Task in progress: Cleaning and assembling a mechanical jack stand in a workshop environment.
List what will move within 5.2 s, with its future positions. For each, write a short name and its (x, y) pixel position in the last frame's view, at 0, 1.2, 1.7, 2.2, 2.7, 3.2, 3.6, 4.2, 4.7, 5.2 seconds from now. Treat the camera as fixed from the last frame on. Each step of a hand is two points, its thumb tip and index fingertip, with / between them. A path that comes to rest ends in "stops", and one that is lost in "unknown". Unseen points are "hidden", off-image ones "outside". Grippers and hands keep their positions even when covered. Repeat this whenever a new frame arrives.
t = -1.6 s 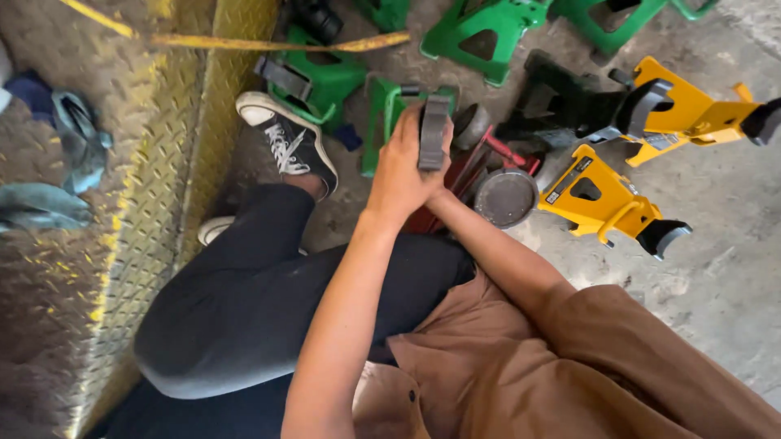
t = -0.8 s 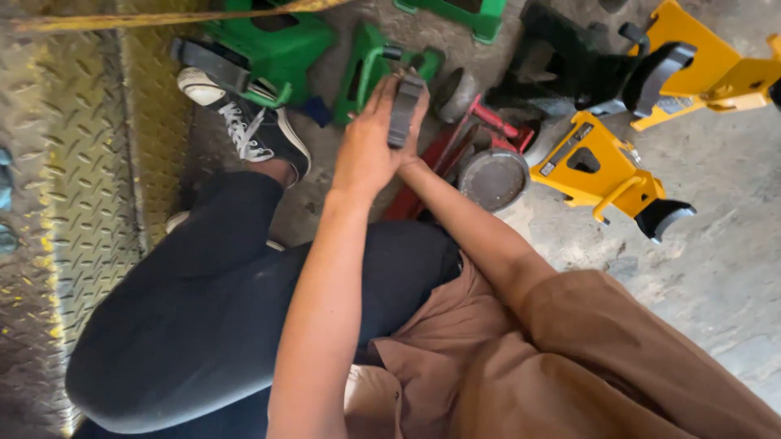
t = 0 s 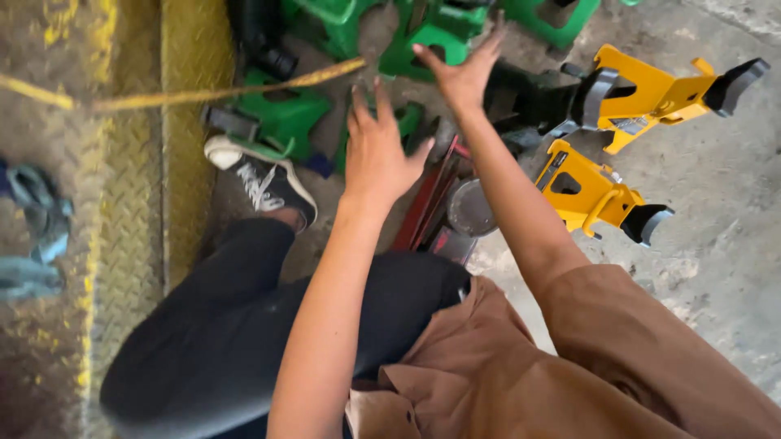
green jack stand base: (427, 43) (423, 53) (446, 13) (104, 207) outside outside outside outside outside outside
dark toothed ratchet bar: (464, 6) (461, 68) (536, 49) (306, 142) outside outside outside outside outside outside
left hand: (426, 146)/(373, 82) (473, 84)/(446, 50) (525, 71)/(512, 13) (220, 340)/(156, 287) outside outside outside outside outside outside
right hand: (420, 45)/(501, 11) (404, 64)/(407, 53) (427, 67)/(442, 45) (245, 168)/(281, 101) outside outside outside outside outside outside

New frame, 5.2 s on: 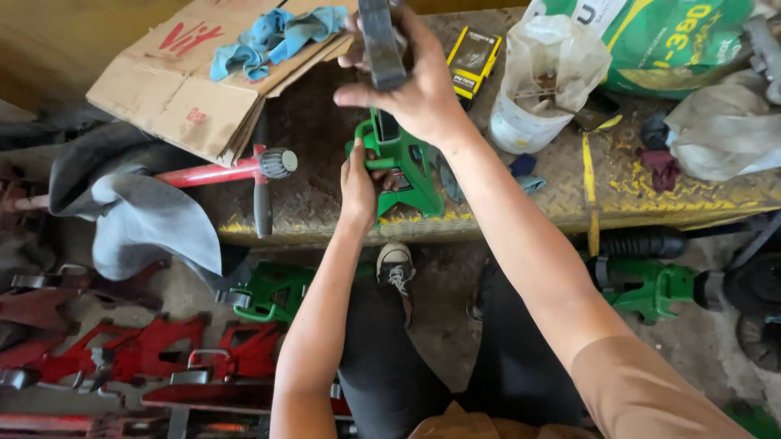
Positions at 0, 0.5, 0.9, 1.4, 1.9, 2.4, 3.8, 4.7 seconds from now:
dark toothed ratchet bar: (382, 55) (644, 166) (568, 201) (528, 208) (488, 294) (486, 231) (433, 195) (428, 176)
dirty grey-blue rag: (530, 184) (530, 184) (530, 184) (530, 184) (530, 184) (530, 184) (521, 219) (452, 191)
left hand: (357, 142)/(373, 160) (373, 153)/(383, 168) (367, 159)/(355, 157) (486, 231)/(512, 225) (459, 293)/(423, 212) (487, 271)/(479, 272) (450, 245)/(444, 222) (449, 194)/(441, 195)
right hand: (344, 104)/(362, 17) outside (643, 103)/(596, 117) (527, 209)/(522, 146) (507, 295)/(508, 288) (509, 200)/(470, 188) (536, 190)/(531, 183) (523, 181)/(531, 161)

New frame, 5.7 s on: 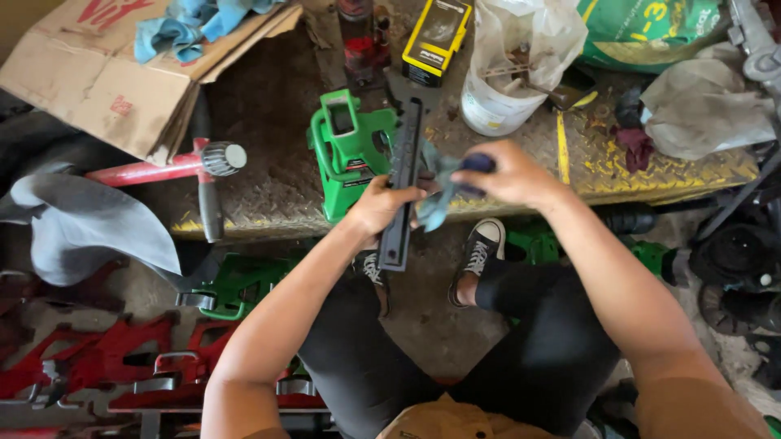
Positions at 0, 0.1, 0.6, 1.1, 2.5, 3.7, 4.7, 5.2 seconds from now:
dark toothed ratchet bar: (404, 171) (401, 163) (324, 144) (279, 151) (467, 205) (456, 201) (417, 189) (444, 183)
dirty grey-blue rag: (436, 189) (451, 170) (472, 163) stops
small navy cloth: (476, 167) (482, 151) hidden hidden hidden hidden (480, 229) hidden
light blue cloth: (226, 17) (226, 17) (238, 7) hidden (460, 229) (454, 233) (453, 215) (576, 173)
left hand: (423, 192)/(424, 188) (423, 194)/(431, 182) (371, 189)/(371, 162) (339, 179)/(330, 150) (482, 244)/(476, 235) (476, 233)/(471, 225) (445, 204)/(444, 204) (467, 220)/(478, 199)
right hand: (454, 183)/(465, 179) (463, 157)/(475, 125) (240, 7)/outside unknown

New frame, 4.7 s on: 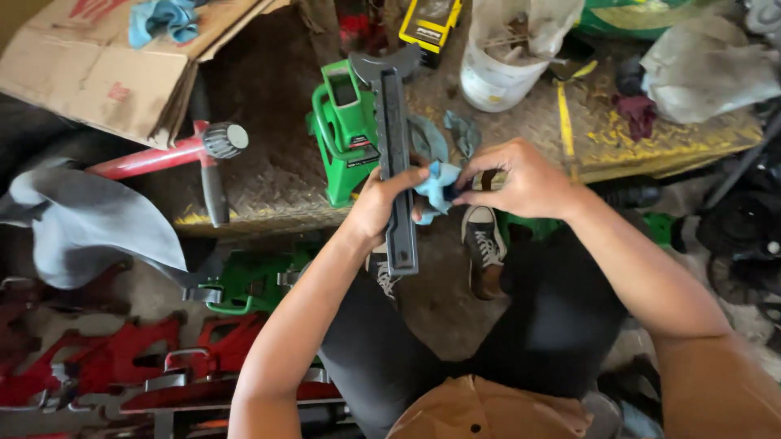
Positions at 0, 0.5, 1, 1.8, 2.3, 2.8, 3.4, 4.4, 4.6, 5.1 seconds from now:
dark toothed ratchet bar: (393, 159) (417, 148) (454, 144) (428, 145) (419, 152) (407, 162) (394, 182) (324, 205) (320, 205) (305, 218)
small navy cloth: (456, 189) hidden hidden hidden (480, 176) hidden hidden hidden hidden hidden
light blue cloth: (437, 187) (566, 117) (539, 169) (486, 196) (475, 182) (461, 193) (438, 205) (367, 230) (371, 205) (365, 183)
left hand: (422, 170)/(422, 171) (443, 182)/(454, 161) (483, 175)/(489, 151) (464, 178)/(457, 161) (457, 189)/(453, 167) (446, 197)/(440, 175) (415, 199)/(418, 208) (374, 235)/(362, 204) (370, 231)/(359, 214) (339, 236)/(341, 245)
right hand: (464, 203)/(463, 187) (563, 171)/(579, 175) (565, 164)/(579, 160) (513, 194)/(507, 181) (476, 202)/(471, 164) (470, 180)/(463, 168) (451, 202)/(466, 198) (382, 235)/(382, 213) (377, 199)/(383, 175) (395, 158)/(405, 143)

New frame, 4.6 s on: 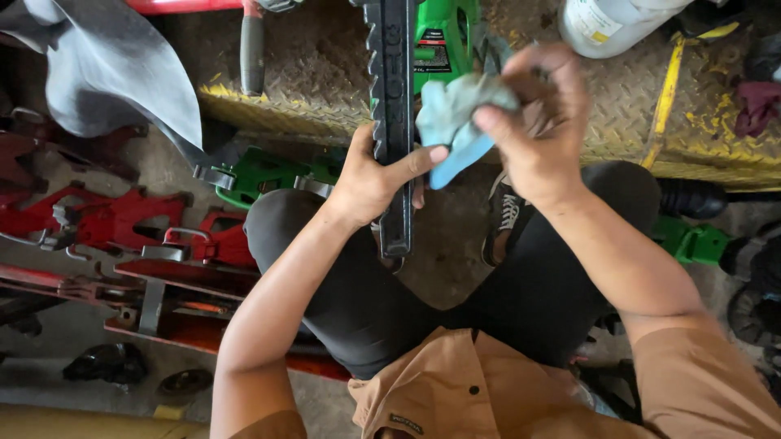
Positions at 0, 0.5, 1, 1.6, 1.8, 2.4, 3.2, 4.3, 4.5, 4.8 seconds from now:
dark toothed ratchet bar: (394, 110) (374, 118) (374, 113) (355, 119) (348, 120) (353, 132) (352, 124) (364, 123) (362, 120) (355, 123)
light blue cloth: (461, 122) (456, 99) (490, 36) (410, 166) (391, 166) (404, 52) (364, 140) (363, 145) (361, 158) (357, 141)
left hand: (439, 156)/(431, 135) (406, 149)/(401, 162) (390, 147)/(402, 162) (392, 154)/(388, 155) (377, 153)/(377, 147) (351, 128)/(380, 149) (377, 161)/(376, 152) (365, 164)/(362, 133) (347, 154)/(369, 137) (318, 149)/(373, 143)
right hand: (471, 116)/(490, 89) (505, 77)/(522, 64) (531, 6)/outside (410, 156)/(412, 135) (402, 156)/(395, 137) (419, 104)/(435, 91) (381, 147)/(372, 118) (365, 169)/(354, 147) (371, 184)/(349, 168) (371, 155)/(355, 146)

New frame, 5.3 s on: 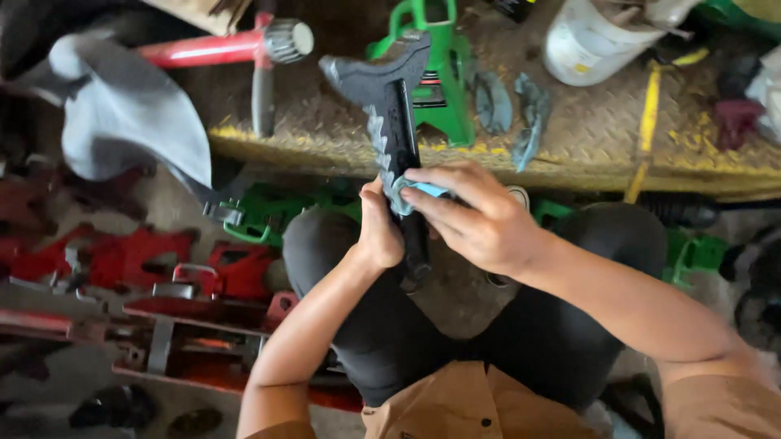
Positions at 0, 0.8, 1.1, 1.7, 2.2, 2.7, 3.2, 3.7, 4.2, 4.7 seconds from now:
dark toothed ratchet bar: (394, 146) (434, 90) (453, 101) (451, 120) (471, 113) (433, 94) (435, 87) (385, 88) (379, 86) (426, 69)
light blue cloth: (415, 191) (512, 63) (543, 17) (542, 37) (452, 128) (484, 91) (471, 97) (498, 158) (518, 159) (480, 126)
left hand: (368, 193)/(417, 176) (373, 139)/(446, 48) (380, 129)/(455, 55) (370, 155)/(439, 99) (373, 135)/(467, 64) (369, 129)/(464, 89) (364, 125)/(464, 82) (268, 106)/(365, 59) (266, 92)/(362, 54) (339, 75)/(447, 64)
right hand: (425, 212)/(408, 191) (511, 86)/(523, 63) (532, 58)/(547, 16) (526, 71)/(544, 33) (456, 164)/(455, 134) (483, 122)/(477, 93) (481, 124)/(472, 101) (513, 183)/(496, 166) (519, 193)/(504, 166) (486, 156)/(478, 127)

